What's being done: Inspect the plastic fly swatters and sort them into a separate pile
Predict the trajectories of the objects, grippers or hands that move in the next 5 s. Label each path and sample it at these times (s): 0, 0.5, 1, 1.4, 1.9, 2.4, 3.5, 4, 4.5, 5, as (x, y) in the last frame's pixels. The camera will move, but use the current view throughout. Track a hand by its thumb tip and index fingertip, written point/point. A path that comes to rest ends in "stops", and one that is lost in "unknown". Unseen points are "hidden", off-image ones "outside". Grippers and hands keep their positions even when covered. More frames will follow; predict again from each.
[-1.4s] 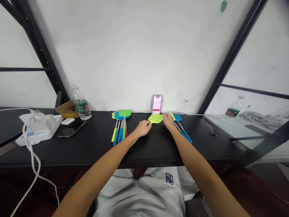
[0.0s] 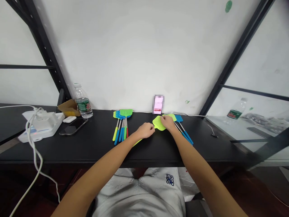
lime fly swatter head: (159, 123) (161, 123) (162, 121) (165, 119) (170, 117) (164, 119) (158, 131) stops
telescopic metal swatter rod: (148, 130) (149, 131) (151, 131) (153, 130) (156, 129) (150, 126) (137, 111) (147, 113) (150, 122) (152, 126)
lime swatter handle grip: (138, 142) (138, 144) (139, 143) (138, 144) (138, 145) (137, 145) (143, 131) (148, 127) (152, 123) (155, 120)
left hand: (154, 130)/(151, 133) (156, 129)/(152, 134) (158, 128)/(155, 133) (160, 128)/(158, 132) (162, 127)/(158, 132) (154, 123)/(152, 128) (139, 108)/(139, 111) (149, 115)/(148, 116) (154, 119)/(154, 120) (158, 125)/(158, 127)
right hand: (161, 116)/(163, 121) (163, 114)/(162, 120) (167, 111)/(164, 117) (171, 109)/(166, 116) (180, 109)/(174, 112) (171, 110)/(168, 116) (146, 122)/(149, 125) (144, 128)/(145, 127) (150, 121)/(150, 120) (153, 118)/(154, 119)

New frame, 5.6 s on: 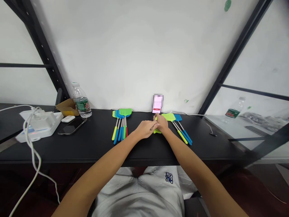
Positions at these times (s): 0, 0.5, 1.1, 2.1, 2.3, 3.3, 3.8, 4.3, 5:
telescopic metal swatter rod: (153, 126) (153, 126) (153, 127) (146, 122) (142, 119) (140, 106) (154, 117) (160, 114) (161, 117)
lime swatter handle grip: (156, 119) (157, 119) (158, 119) (157, 118) (153, 118) (144, 127) (147, 135) (147, 137) (146, 120)
left hand: (158, 125)/(157, 128) (159, 125)/(156, 129) (158, 125)/(155, 130) (154, 116)/(153, 120) (150, 112)/(150, 119) (144, 110)/(143, 119) (154, 123)/(150, 129) (156, 124)/(151, 130) (151, 118)/(147, 120)
right hand: (154, 117)/(155, 118) (155, 117)/(156, 117) (157, 117)/(157, 118) (156, 116)/(157, 118) (151, 118)/(154, 120) (147, 119)/(149, 125) (154, 113)/(154, 120) unknown

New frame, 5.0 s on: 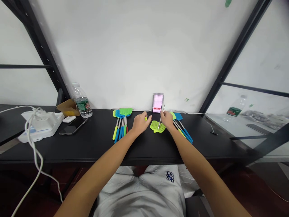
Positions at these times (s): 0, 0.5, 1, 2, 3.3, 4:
lime fly swatter head: (158, 127) (158, 127) (158, 127) (158, 127) hidden (162, 116)
telescopic metal swatter rod: (162, 116) (162, 112) (161, 110) (162, 111) (150, 106) (151, 110)
lime swatter handle grip: (146, 119) (150, 122) (151, 123) (152, 121) (146, 115) (146, 119)
left hand: (151, 117)/(147, 119) (152, 124)/(149, 125) (152, 126)/(149, 126) (153, 123)/(150, 126) (148, 113)/(147, 119) (149, 115)/(149, 118)
right hand: (161, 111)/(163, 117) (162, 109)/(163, 113) (158, 113)/(158, 117) (157, 111)/(157, 116) unknown

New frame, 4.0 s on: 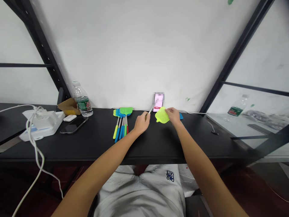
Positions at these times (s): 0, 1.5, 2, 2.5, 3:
lime fly swatter head: (163, 115) (174, 110) (173, 111) stops
telescopic metal swatter rod: (151, 109) (158, 118) stops
lime swatter handle grip: (146, 118) (149, 124) stops
left hand: (149, 115)/(149, 118) (154, 123)/(152, 127) stops
right hand: (165, 110)/(166, 111) (182, 105)/(180, 111) unknown

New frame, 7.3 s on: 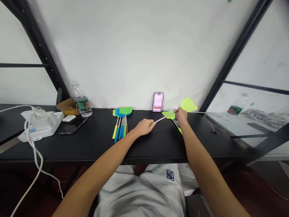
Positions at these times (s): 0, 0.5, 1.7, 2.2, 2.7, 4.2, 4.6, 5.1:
lime fly swatter head: (189, 105) (190, 105) (175, 106) (170, 101) hidden (173, 112) stops
telescopic metal swatter rod: (166, 116) (167, 116) (158, 117) (157, 114) hidden (179, 123) hidden hidden
lime swatter handle grip: (150, 125) (150, 125) (149, 124) (149, 123) hidden (185, 133) (183, 131) (183, 131)
left hand: (156, 124)/(152, 129) (156, 124)/(152, 129) (153, 122)/(150, 126) (154, 120)/(152, 124) (155, 120)/(152, 123) (139, 118)/(135, 115) (131, 119)/(128, 117) (130, 119)/(128, 117)
right hand: (178, 107)/(178, 110) (184, 105)/(179, 108) (167, 108)/(169, 113) (156, 110)/(156, 117) unknown

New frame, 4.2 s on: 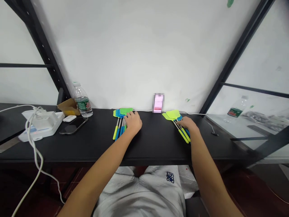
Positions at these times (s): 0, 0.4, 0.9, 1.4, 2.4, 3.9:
green fly swatter: (126, 115) (126, 117) (128, 117) (126, 115) (150, 130) (153, 130)
left hand: (139, 119)/(136, 116) (132, 120)/(129, 118) (130, 120)/(129, 118) (129, 119)/(128, 116) (153, 126)/(157, 126) (157, 128)/(155, 132)
right hand: (177, 123)/(181, 124) (175, 118)/(176, 119) (167, 118)/(168, 121) (165, 119)/(167, 122) (164, 115)/(164, 120) (165, 115)/(166, 119)

